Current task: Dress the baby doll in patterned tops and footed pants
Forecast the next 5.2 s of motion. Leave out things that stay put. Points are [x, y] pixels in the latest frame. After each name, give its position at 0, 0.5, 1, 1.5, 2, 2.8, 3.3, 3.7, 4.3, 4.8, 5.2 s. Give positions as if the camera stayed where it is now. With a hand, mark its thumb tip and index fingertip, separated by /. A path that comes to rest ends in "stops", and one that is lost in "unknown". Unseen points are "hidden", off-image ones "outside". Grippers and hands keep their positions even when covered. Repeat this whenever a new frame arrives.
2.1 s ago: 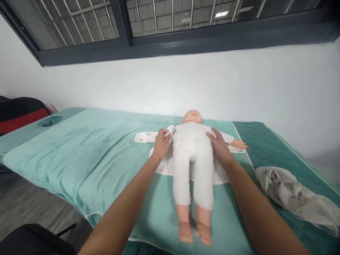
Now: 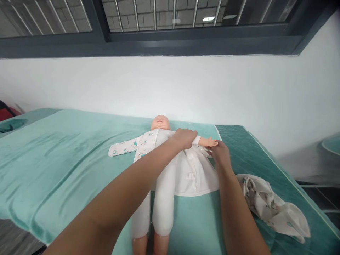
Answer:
baby doll: [162, 169] [156, 170] [158, 170] [158, 170] [156, 175] stops
patterned baby top: [183, 166] [178, 157] [182, 159] [165, 153] [157, 159] [159, 159] [155, 163] [162, 158] [164, 155] stops
left hand: [189, 143]/[194, 140] [177, 141]/[182, 141] [184, 145]/[185, 137] [160, 133]/[164, 132] [141, 156]/[146, 151] [129, 189]/[132, 189] [122, 193]/[128, 190] [114, 160]/[112, 148] [105, 157]/[110, 145] [110, 159]/[115, 146] [121, 163]/[124, 154]
right hand: [207, 143]/[206, 143] [210, 137]/[205, 142] [198, 140]/[192, 138] [178, 162]/[168, 153] [171, 165]/[171, 160] [188, 191]/[190, 188] [185, 203]/[176, 191] [207, 168]/[214, 160] [217, 154]/[221, 142] [215, 153]/[218, 145] [192, 159]/[192, 160]

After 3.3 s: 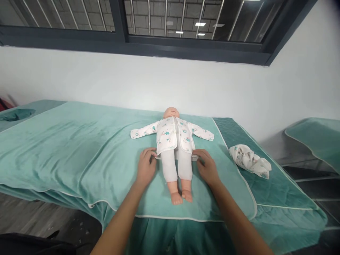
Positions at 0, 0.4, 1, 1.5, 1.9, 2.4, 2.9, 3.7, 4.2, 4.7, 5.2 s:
baby doll: [176, 145] [176, 145] [176, 145] [176, 145] [176, 145] [176, 145] [177, 137] stops
left hand: [152, 158]/[156, 156] [137, 140]/[133, 130] [128, 138]/[129, 129] [132, 139]/[134, 129] [145, 140]/[144, 134] [162, 132]/[166, 133] [165, 126]/[168, 126] [146, 121]/[153, 122] [141, 123]/[143, 119] [137, 125]/[135, 121] [148, 127]/[147, 123]
right hand: [198, 161]/[192, 153] [209, 143]/[213, 138] [215, 135]/[218, 126] [213, 134]/[215, 129] [199, 136]/[198, 138] [189, 134]/[187, 133] [189, 131]/[188, 128] [204, 126]/[197, 127] [213, 125]/[210, 123] unknown

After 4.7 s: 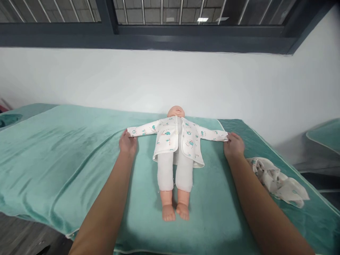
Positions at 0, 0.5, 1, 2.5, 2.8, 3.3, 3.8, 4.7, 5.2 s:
patterned footed pants: [276, 181] [276, 181] [276, 181] [276, 181] [276, 181] [276, 181] [248, 182] [249, 186] [240, 212]
left hand: [130, 133]/[128, 127] [142, 134]/[141, 130] [143, 148]/[136, 140] [169, 154]/[170, 147] [152, 146]/[153, 147] [145, 150]/[141, 146] [146, 167]/[148, 162] [166, 208]/[171, 202] [185, 232]/[185, 207]

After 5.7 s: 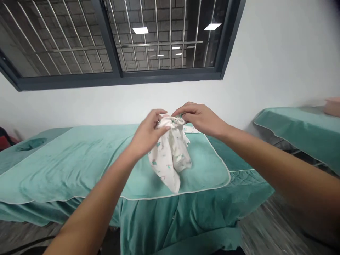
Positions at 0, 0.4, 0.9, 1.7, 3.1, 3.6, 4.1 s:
patterned footed pants: [170, 150] [160, 157] [166, 156] [160, 157] [162, 158] [163, 160] [164, 157]
left hand: [170, 129]/[169, 115] [165, 122]/[169, 116] [174, 134]/[171, 138] [165, 136]/[167, 136] [167, 150]/[169, 148] [167, 150]/[168, 149] [168, 144]/[170, 143]
right hand: [180, 118]/[173, 119] [172, 131]/[174, 130] [171, 119]/[171, 127] [164, 148]/[163, 151] unknown

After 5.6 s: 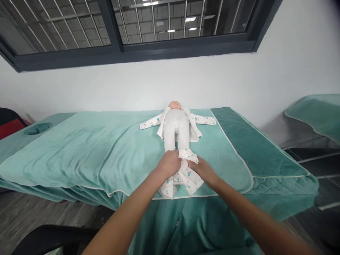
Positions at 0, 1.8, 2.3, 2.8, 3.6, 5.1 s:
baby doll: [176, 127] [176, 115] [175, 118] stops
patterned footed pants: [182, 175] [180, 141] [175, 144] [173, 143] [174, 144] [173, 141]
left hand: [185, 161]/[183, 160] [182, 124]/[182, 125] [170, 131]/[170, 129] [170, 128]/[169, 127] [168, 127]/[166, 132] [167, 127]/[171, 126]

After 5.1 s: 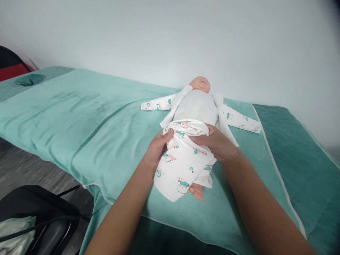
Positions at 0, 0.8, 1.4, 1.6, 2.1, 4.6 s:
patterned footed pants: [182, 157] [179, 158] [191, 154] [190, 156] [185, 155] [183, 170]
right hand: [189, 140]/[181, 130] [183, 158]/[176, 147] [188, 130]/[182, 123] [186, 130]/[180, 126] [182, 155]/[177, 152] unknown

